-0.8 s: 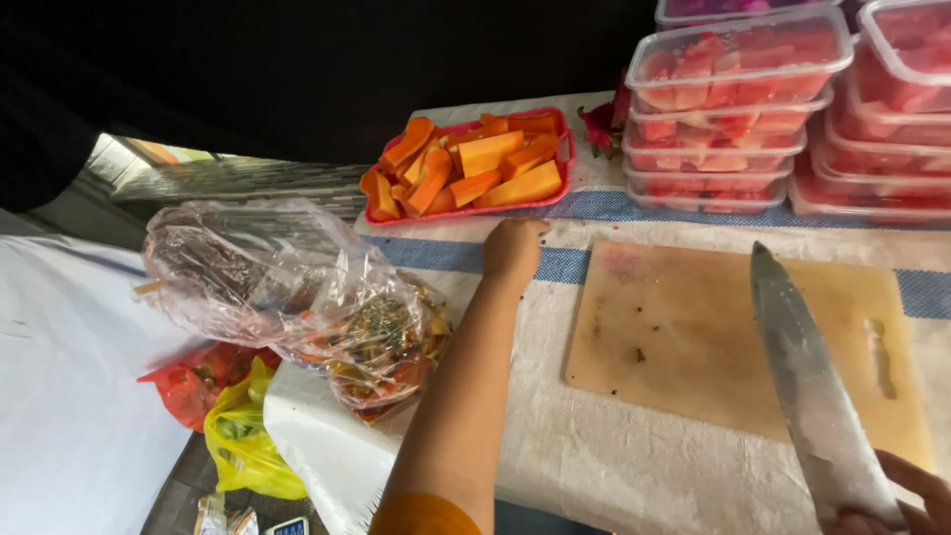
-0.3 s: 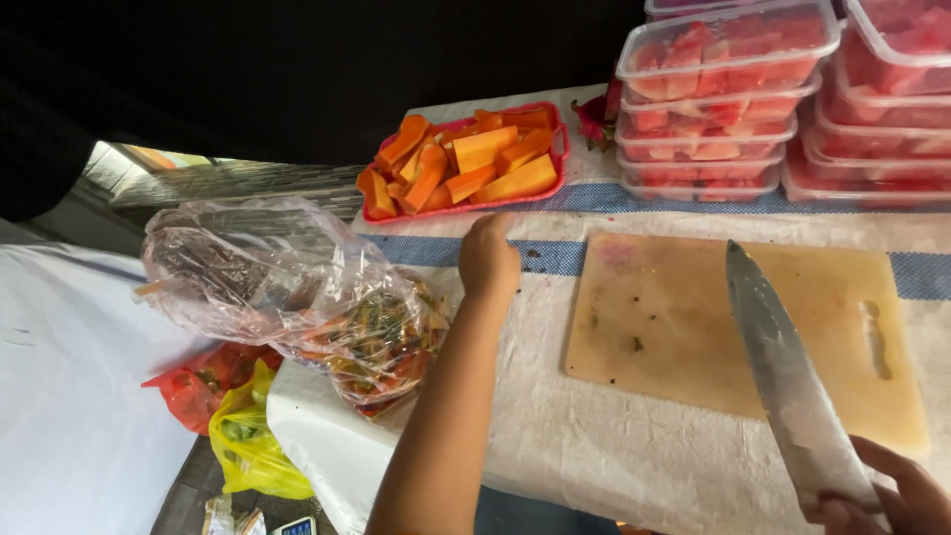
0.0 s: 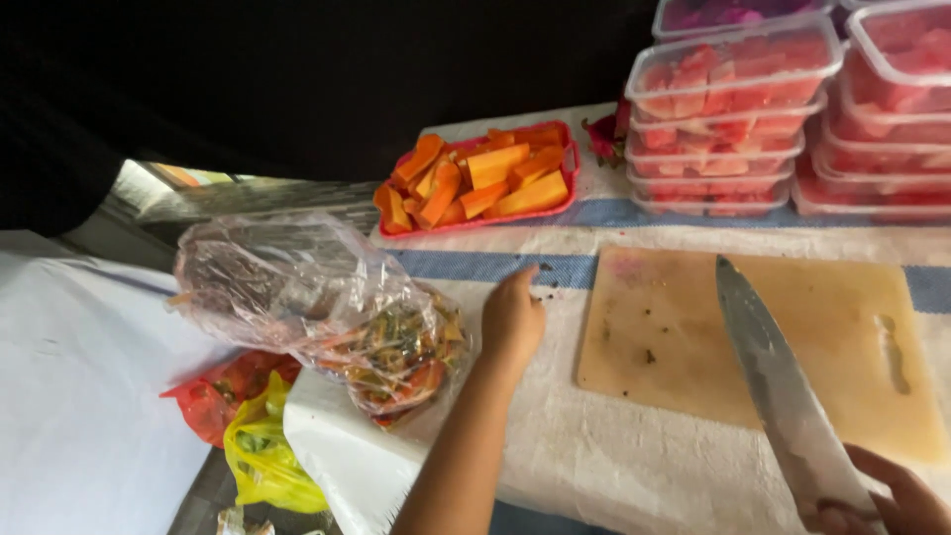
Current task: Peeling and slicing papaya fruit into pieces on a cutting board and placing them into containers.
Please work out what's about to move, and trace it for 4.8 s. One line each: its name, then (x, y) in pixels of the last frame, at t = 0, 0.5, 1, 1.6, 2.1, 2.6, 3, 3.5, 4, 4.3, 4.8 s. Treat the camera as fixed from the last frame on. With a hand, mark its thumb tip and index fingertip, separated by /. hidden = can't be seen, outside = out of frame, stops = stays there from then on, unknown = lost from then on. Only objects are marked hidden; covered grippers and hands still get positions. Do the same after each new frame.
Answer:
large kitchen knife with black handle: (798, 425) (814, 433) (796, 435) (618, 367) (571, 381) (539, 382) (557, 370) (390, 323) (428, 326) (594, 422) (591, 455)
left hand: (525, 298)/(536, 264) (535, 266)/(552, 241) (532, 282)/(519, 255) (529, 263)/(547, 276) (498, 264)/(533, 270) (484, 267)/(519, 265) (470, 245)/(517, 224) (107, 193)/(242, 177) (156, 267)/(212, 203) (468, 366)/(482, 340) (515, 351)/(518, 351)
right hand: (831, 523)/(844, 451) outside/(860, 458) (814, 512)/(829, 446) (630, 387)/(628, 334) (579, 412)/(584, 356) (540, 409)/(559, 355) (561, 404)/(571, 338) (393, 351)/(367, 262) (450, 366)/(413, 268) (623, 453)/(604, 380) (605, 478)/(593, 419)

